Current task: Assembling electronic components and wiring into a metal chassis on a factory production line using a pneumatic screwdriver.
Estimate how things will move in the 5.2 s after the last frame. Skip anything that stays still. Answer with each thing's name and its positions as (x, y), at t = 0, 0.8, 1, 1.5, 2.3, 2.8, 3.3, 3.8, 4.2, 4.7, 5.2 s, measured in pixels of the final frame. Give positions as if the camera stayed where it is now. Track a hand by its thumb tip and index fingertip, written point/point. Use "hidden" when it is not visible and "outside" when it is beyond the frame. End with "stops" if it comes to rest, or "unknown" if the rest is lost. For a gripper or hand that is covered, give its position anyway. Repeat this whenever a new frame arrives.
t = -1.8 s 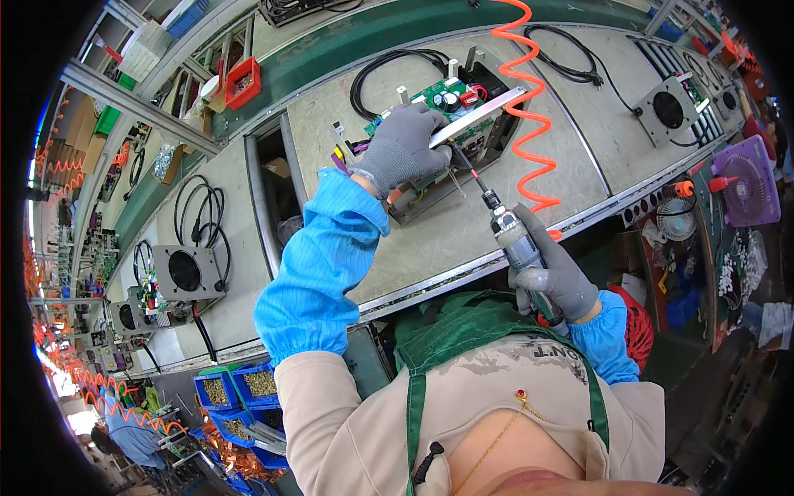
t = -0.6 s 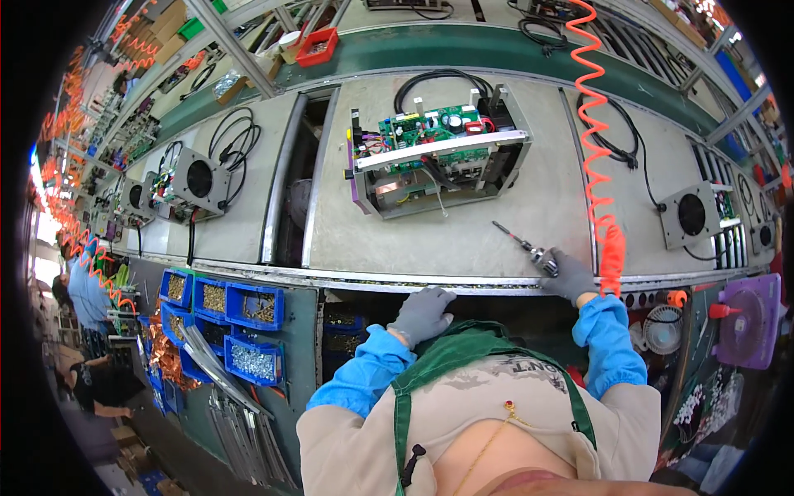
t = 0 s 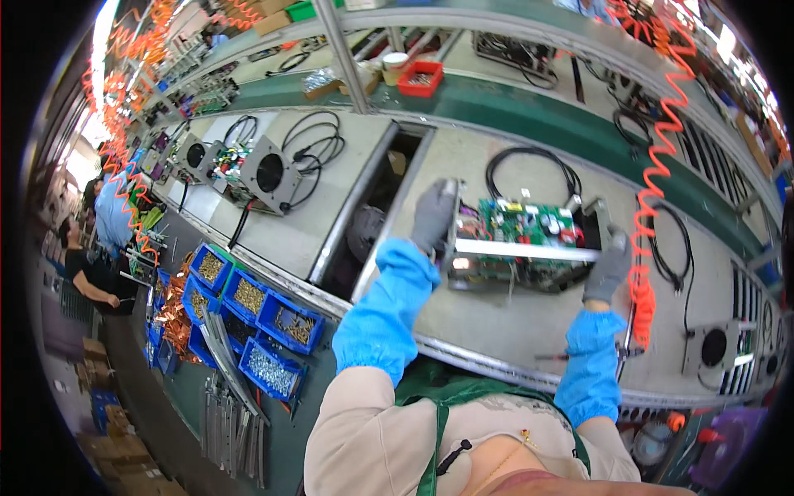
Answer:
silver pneumatic screwdriver: (608, 353) (608, 353) (608, 353) (608, 353) (608, 353) (583, 348) (533, 369) (426, 365) (403, 374) (413, 394) (404, 390)
open metal chassis with circuit board and cord: (524, 242) (560, 250) (556, 241) (515, 245) (540, 253) (546, 260) stops
left hand: (448, 186)/(447, 186) (539, 183)/(544, 165) (545, 182)/(550, 174) (458, 202)/(455, 186) (472, 278)/(460, 259) (481, 349)/(482, 337) (485, 386)/(487, 376) (367, 330)/(366, 323) (313, 312)/(312, 313) (294, 312)/(291, 309) (333, 321)/(347, 316)
right hand: (615, 233)/(610, 224) (614, 291)/(628, 271) (549, 319)/(577, 294) (521, 317)/(560, 284) (605, 286)/(619, 270) (591, 348)/(597, 323) (544, 382)/(544, 369) (468, 355)/(436, 360) (445, 378)/(419, 373) (449, 403)/(428, 383) (425, 416)/(415, 354)

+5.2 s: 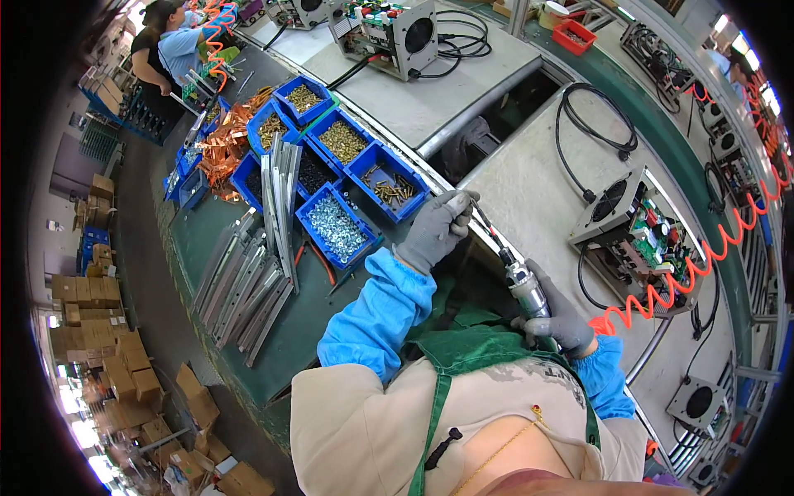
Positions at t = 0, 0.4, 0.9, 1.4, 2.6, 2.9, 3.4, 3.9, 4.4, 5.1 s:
silver pneumatic screwdriver: (527, 293) (532, 298) (505, 286) (513, 272) (625, 373) (617, 368) (631, 416) outside (622, 435) (618, 401)
long silver metal rail: hidden hidden hidden (248, 218) (508, 233) (502, 236) (610, 243) (688, 300) (655, 250) (655, 252)
small brass screw: (473, 203) (468, 210) (447, 205) (455, 175) (663, 282) (652, 281) (703, 342) (688, 440) (687, 347) (671, 309)
left hand: (462, 195)/(476, 197) (477, 201)/(475, 212) (447, 192)/(459, 203) (267, 214)/(263, 218) (487, 223)/(483, 211) (497, 233)/(504, 227) (607, 255)/(617, 250) (680, 295)/(689, 293) (653, 254)/(661, 252) (653, 260)/(663, 258)
right hand: (531, 328)/(527, 264) (539, 334)/(532, 269) (517, 320)/(504, 260) (524, 306)/(515, 250) (614, 402)/(622, 358) (611, 396)/(619, 353) (619, 445)/(633, 404) outside/(629, 483) (592, 465)/(633, 415) (595, 432)/(619, 386)

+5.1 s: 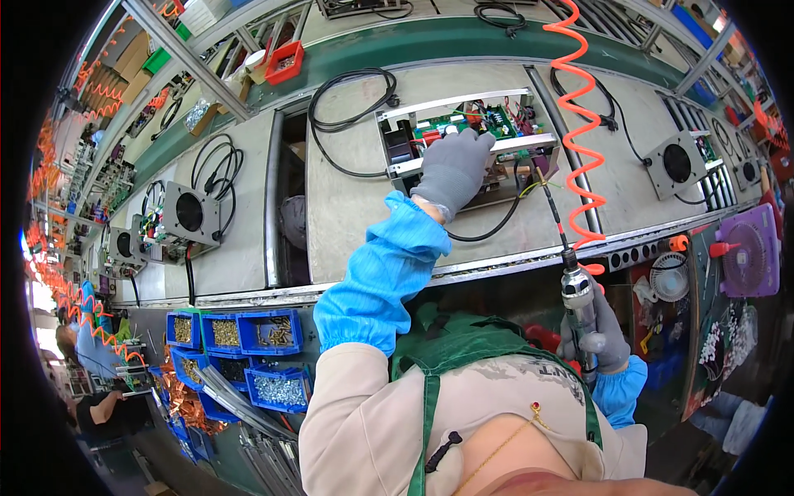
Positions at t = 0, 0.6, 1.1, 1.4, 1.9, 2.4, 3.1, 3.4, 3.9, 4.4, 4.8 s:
silver pneumatic screwdriver: (578, 298) (549, 272) (545, 267) (548, 267) (544, 264) (539, 259) stops
small brass screw: (538, 172) (505, 171) (496, 157) (499, 158) hidden hidden hidden hidden hidden hidden hidden
left hand: (479, 158)/(487, 143) (485, 151)/(496, 138) (484, 152)/(493, 137) (487, 152)/(497, 138) (494, 160)/(498, 146) (262, 364)/(254, 360) (256, 338)/(247, 329) (445, 147)/(446, 120) (484, 139)/(485, 130) (486, 145)/(493, 131) (489, 157)/(501, 133)
right hand: (581, 347)/(574, 275) (549, 308)/(548, 247) (547, 296)/(541, 244) (569, 288)/(547, 240) (555, 273)/(545, 236) (565, 258)/(524, 263) (562, 291)/(540, 241) (556, 291)/(546, 236) (547, 295)/(540, 237) (543, 294)/(540, 239) (557, 287)/(543, 233)

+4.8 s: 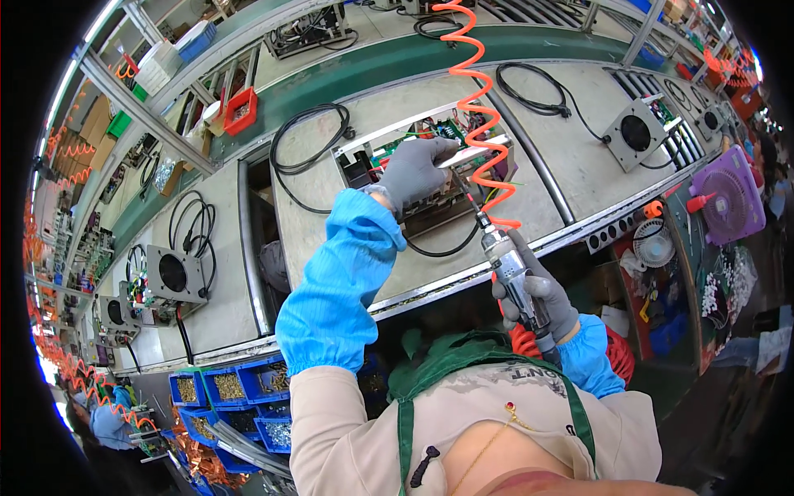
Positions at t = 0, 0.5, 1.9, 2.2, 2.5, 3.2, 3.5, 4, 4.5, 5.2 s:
left hand: (446, 173)/(453, 147) (443, 163)/(459, 157) (441, 239)/(439, 228) (440, 218)/(431, 218) (439, 218)/(432, 218) (418, 194)/(420, 182) (429, 166)/(441, 150) (430, 162)/(442, 146) (435, 177)/(440, 153) (436, 163)/(450, 158)

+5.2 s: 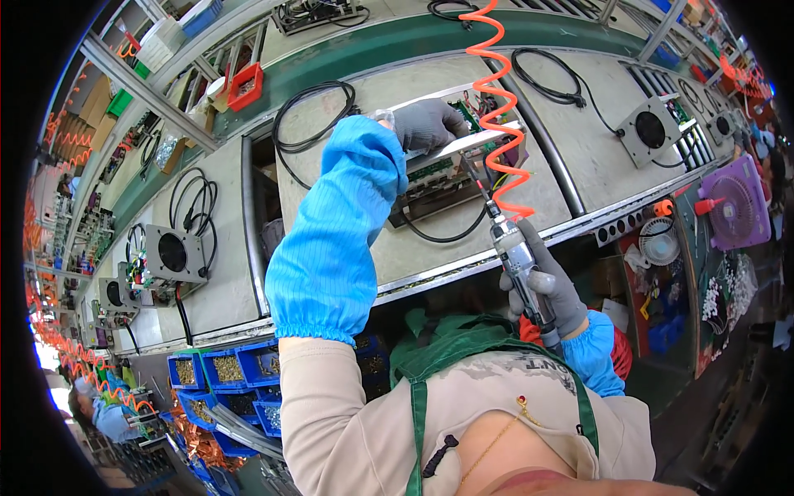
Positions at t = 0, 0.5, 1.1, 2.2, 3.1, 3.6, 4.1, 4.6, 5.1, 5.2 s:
silver pneumatic screwdriver: (515, 254) (512, 253) (510, 252) (510, 249) (525, 252) (472, 281) (451, 286) (436, 318) stops
long silver metal rail: (444, 151) (444, 151) (442, 149) (445, 148) (427, 156) stops
small brass screw: hidden hidden hidden hidden hidden hidden (267, 349) (330, 282) (327, 289) (327, 289)
left hand: (448, 144)/(463, 139) (445, 141)/(454, 134) (449, 157)/(461, 135) (455, 155)/(467, 124) (272, 361)/(265, 354) (284, 353)/(279, 350) (275, 347)/(271, 341) (316, 283)/(333, 272) (318, 282)/(335, 287) (313, 280)/(334, 283)
right hand: (534, 278)/(519, 226) (532, 280)/(516, 227) (529, 278)/(517, 223) (525, 273)/(514, 222) (549, 249)/(513, 253) (509, 282)/(472, 285) (481, 296)/(447, 285) (465, 348)/(419, 291) stops

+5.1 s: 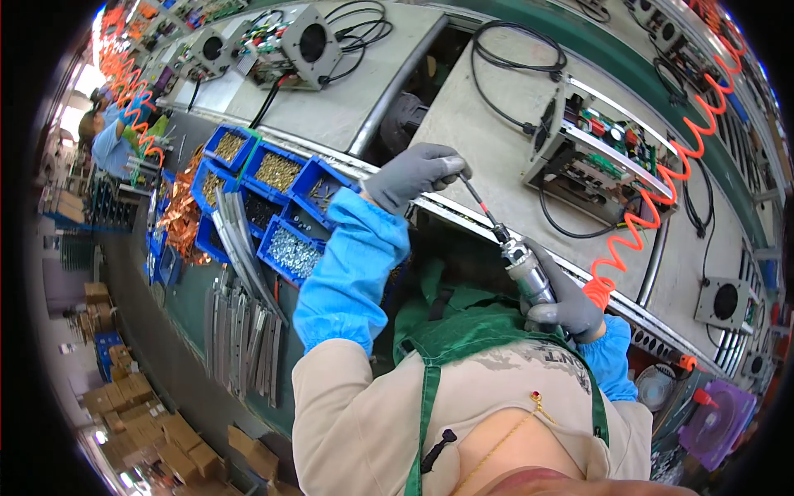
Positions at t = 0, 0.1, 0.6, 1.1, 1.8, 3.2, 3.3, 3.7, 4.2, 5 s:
silver pneumatic screwdriver: (528, 275) (525, 273) (482, 262) (504, 252) (556, 280) (578, 260) (575, 259) (569, 258) (566, 258) (561, 257)
small brass screw: (460, 175) (461, 174) (404, 182) (427, 146) (513, 154) (594, 159) stops
left hand: (462, 163)/(466, 180) (460, 158)/(468, 176) (393, 174)/(412, 164) (299, 249)/(293, 251) (272, 240)/(267, 237) (407, 106)/(414, 102) (496, 105)/(504, 101) (584, 136)/(589, 137) (588, 136)/(589, 134) (582, 155)/(589, 138)
right hand: (532, 322)/(525, 243) (531, 318)/(524, 239) (498, 305)/(479, 231) (507, 288)/(500, 219) (558, 324)/(554, 250) (586, 287)/(578, 244) (583, 284)/(576, 244) (571, 283)/(574, 243) (563, 282)/(573, 242) (566, 279)/(581, 242)

